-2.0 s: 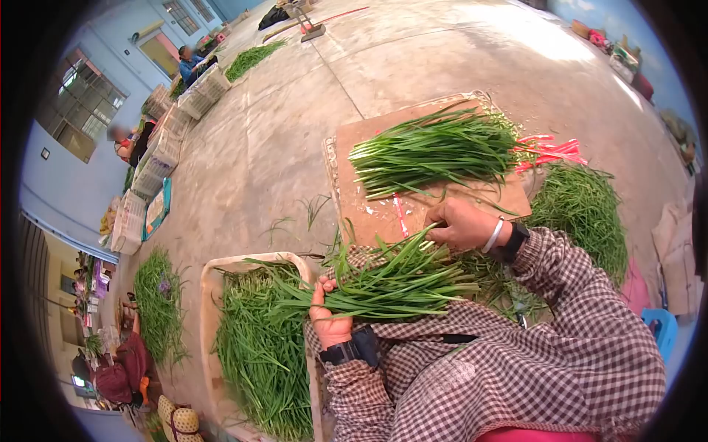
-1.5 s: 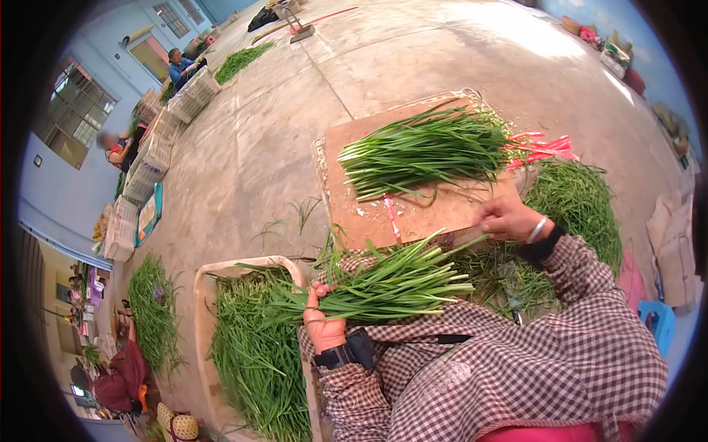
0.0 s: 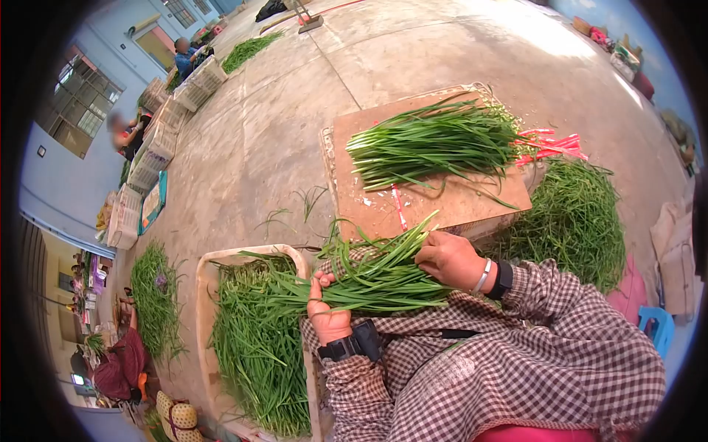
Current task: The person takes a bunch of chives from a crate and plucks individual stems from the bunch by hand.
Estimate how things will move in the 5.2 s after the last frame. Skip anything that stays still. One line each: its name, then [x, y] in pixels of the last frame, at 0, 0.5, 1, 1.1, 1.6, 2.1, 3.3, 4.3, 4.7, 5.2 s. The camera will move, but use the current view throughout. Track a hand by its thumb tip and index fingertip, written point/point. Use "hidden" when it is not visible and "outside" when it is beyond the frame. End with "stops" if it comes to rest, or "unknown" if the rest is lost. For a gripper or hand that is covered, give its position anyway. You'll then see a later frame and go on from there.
bunch of green chives: [371, 282] [384, 280] [384, 282] [385, 281] [384, 282] [385, 280] [379, 277] [382, 278] [385, 280] [378, 258]
left hand: [311, 275]/[318, 274] [313, 273]/[318, 273] [312, 276]/[317, 272] [312, 275]/[317, 272] [312, 274]/[317, 272] [310, 276]/[317, 273] [311, 280]/[314, 279] [310, 278]/[316, 275] [309, 272]/[317, 269] [327, 218]/[331, 218]
right hand: [423, 266]/[424, 257] [494, 255]/[496, 254] [438, 250]/[442, 249] [443, 245]/[445, 249] [532, 255]/[535, 252] [436, 253]/[436, 248] [436, 264]/[438, 261] [519, 272]/[520, 276] [449, 228]/[450, 195] [452, 305]/[446, 265]

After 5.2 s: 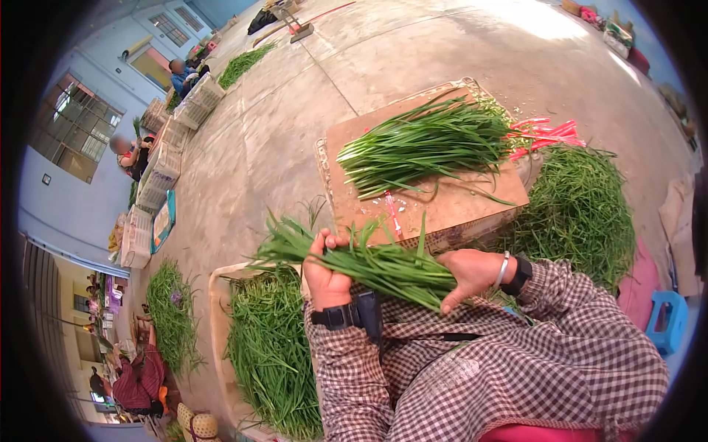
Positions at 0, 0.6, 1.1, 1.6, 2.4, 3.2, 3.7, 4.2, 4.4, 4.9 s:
bunch of green chives: [371, 267] [411, 171] [420, 182] [421, 186] [431, 173] [412, 204] [411, 202] [408, 205] stops
left hand: [319, 231]/[323, 231] [311, 169]/[335, 157] [387, 227]/[407, 224] [388, 231]/[402, 228] [445, 247]/[443, 228] [434, 236]/[443, 227] [455, 238]/[453, 222] [451, 241]/[448, 226] [450, 244]/[445, 227] [449, 244]/[442, 228]
right hand: [447, 310]/[441, 269] [448, 238]/[445, 215] [449, 230]/[445, 226] [455, 229]/[445, 228] [463, 220]/[459, 210] [459, 233]/[466, 236] [472, 241]/[479, 229] [491, 202]/[482, 211] [527, 175]/[520, 177] [554, 151]/[544, 142]

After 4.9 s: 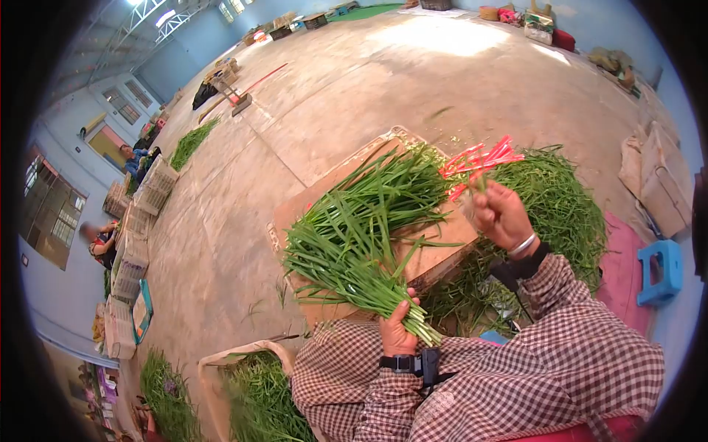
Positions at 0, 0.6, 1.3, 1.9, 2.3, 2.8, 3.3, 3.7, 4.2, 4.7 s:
left hand: [406, 299]/[397, 286] [402, 300]/[405, 286] [414, 298]/[405, 284] [395, 296]/[397, 280] [408, 296]/[398, 277] [410, 297]/[404, 285] [394, 295]/[403, 284] [382, 295]/[396, 280] [378, 295]/[397, 283] [393, 292]/[406, 286]
right hand: [482, 188]/[471, 183] [430, 272]/[424, 253] [400, 281]/[404, 263] [402, 252]/[400, 257] [397, 257]/[396, 263] [406, 262]/[406, 254] [413, 283]/[411, 273] [405, 292]/[402, 281] [401, 307]/[397, 298] [404, 321]/[401, 312]

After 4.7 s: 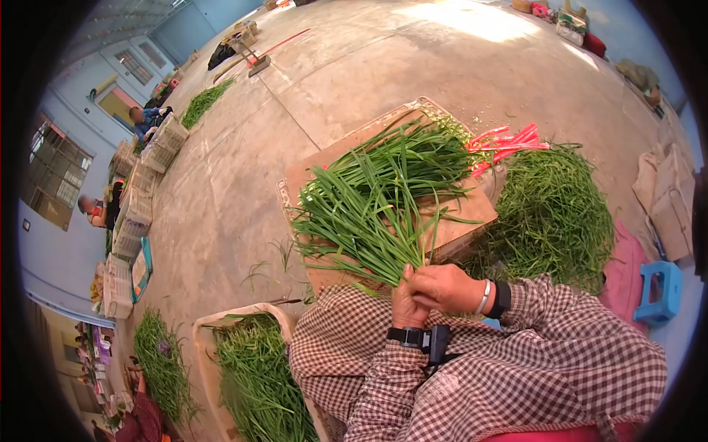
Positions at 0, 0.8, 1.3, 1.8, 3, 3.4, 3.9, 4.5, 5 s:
left hand: [406, 264]/[419, 259] [411, 269]/[413, 263] [404, 294]/[407, 268] [400, 267]/[412, 256] [404, 270]/[411, 260] [405, 266]/[415, 258] [396, 269]/[416, 256] [390, 275]/[408, 256] [392, 275]/[408, 258]
right hand: [416, 296]/[415, 286] [412, 281]/[413, 271] [402, 298]/[401, 288] [419, 228]/[414, 223] [399, 282]/[398, 275] [414, 218]/[405, 220] [419, 248]/[412, 251] [423, 255]/[417, 258] [418, 267]/[423, 263]

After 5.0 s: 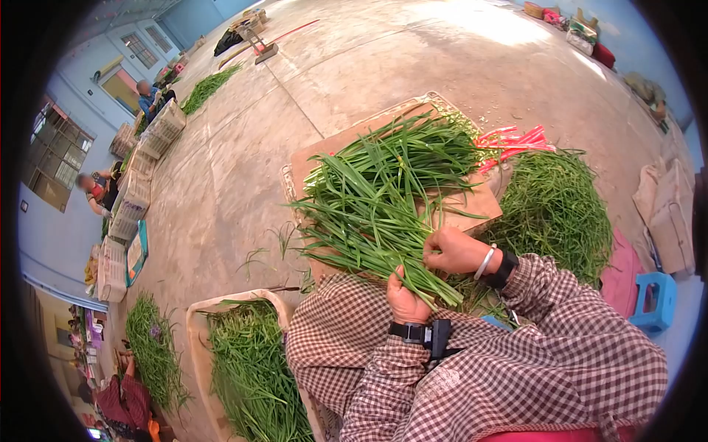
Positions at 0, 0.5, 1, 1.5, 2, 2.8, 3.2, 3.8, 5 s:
left hand: [397, 265]/[414, 248] [405, 260]/[416, 247] [396, 257]/[419, 244] [417, 261]/[420, 248] [408, 261]/[418, 249] [410, 261]/[417, 251] [411, 261]/[418, 251] [420, 260]/[419, 248] [420, 266]/[417, 249]
right hand: [424, 257]/[429, 254] [427, 250]/[434, 259] [475, 222]/[468, 223] [433, 230]/[432, 226] [524, 123]/[518, 131] [446, 251]/[440, 246] [443, 256]/[442, 252] [439, 254]/[436, 257] [502, 217]/[499, 210]

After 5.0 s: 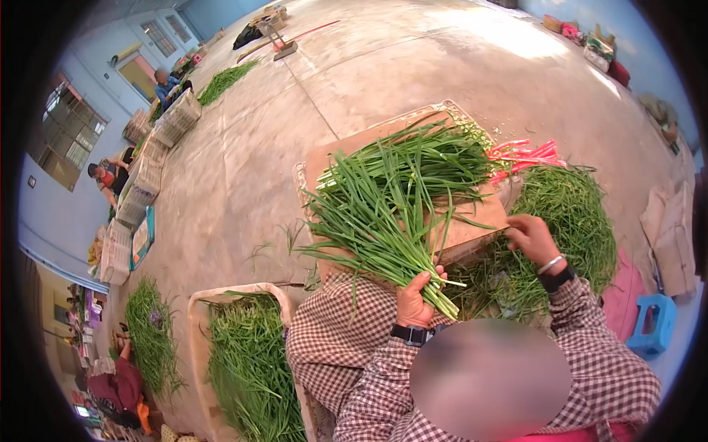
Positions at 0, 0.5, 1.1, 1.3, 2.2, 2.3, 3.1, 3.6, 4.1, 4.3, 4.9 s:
bunch of green chives: [382, 238] [382, 240] [383, 241] [385, 237] [384, 235] [385, 232] [388, 234] [386, 236] [392, 229] [398, 195] [390, 222]
left hand: [427, 271]/[425, 255] [432, 271]/[422, 255] [432, 272]/[420, 257] [432, 272]/[423, 257] [404, 272]/[416, 257] [415, 271]/[430, 261] [424, 266]/[429, 258] [419, 272]/[428, 252] [430, 269]/[425, 254] [421, 246]/[424, 235] [431, 266]/[432, 252]
right hand: [510, 229]/[508, 221] [397, 224]/[390, 220] [379, 201]/[381, 199] [370, 168]/[373, 166] [417, 262]/[416, 270] [416, 290]/[415, 295] [471, 240]/[466, 239] [463, 227]/[461, 235] [429, 248]/[422, 227] [423, 225]/[420, 199] [429, 183]/[414, 192]

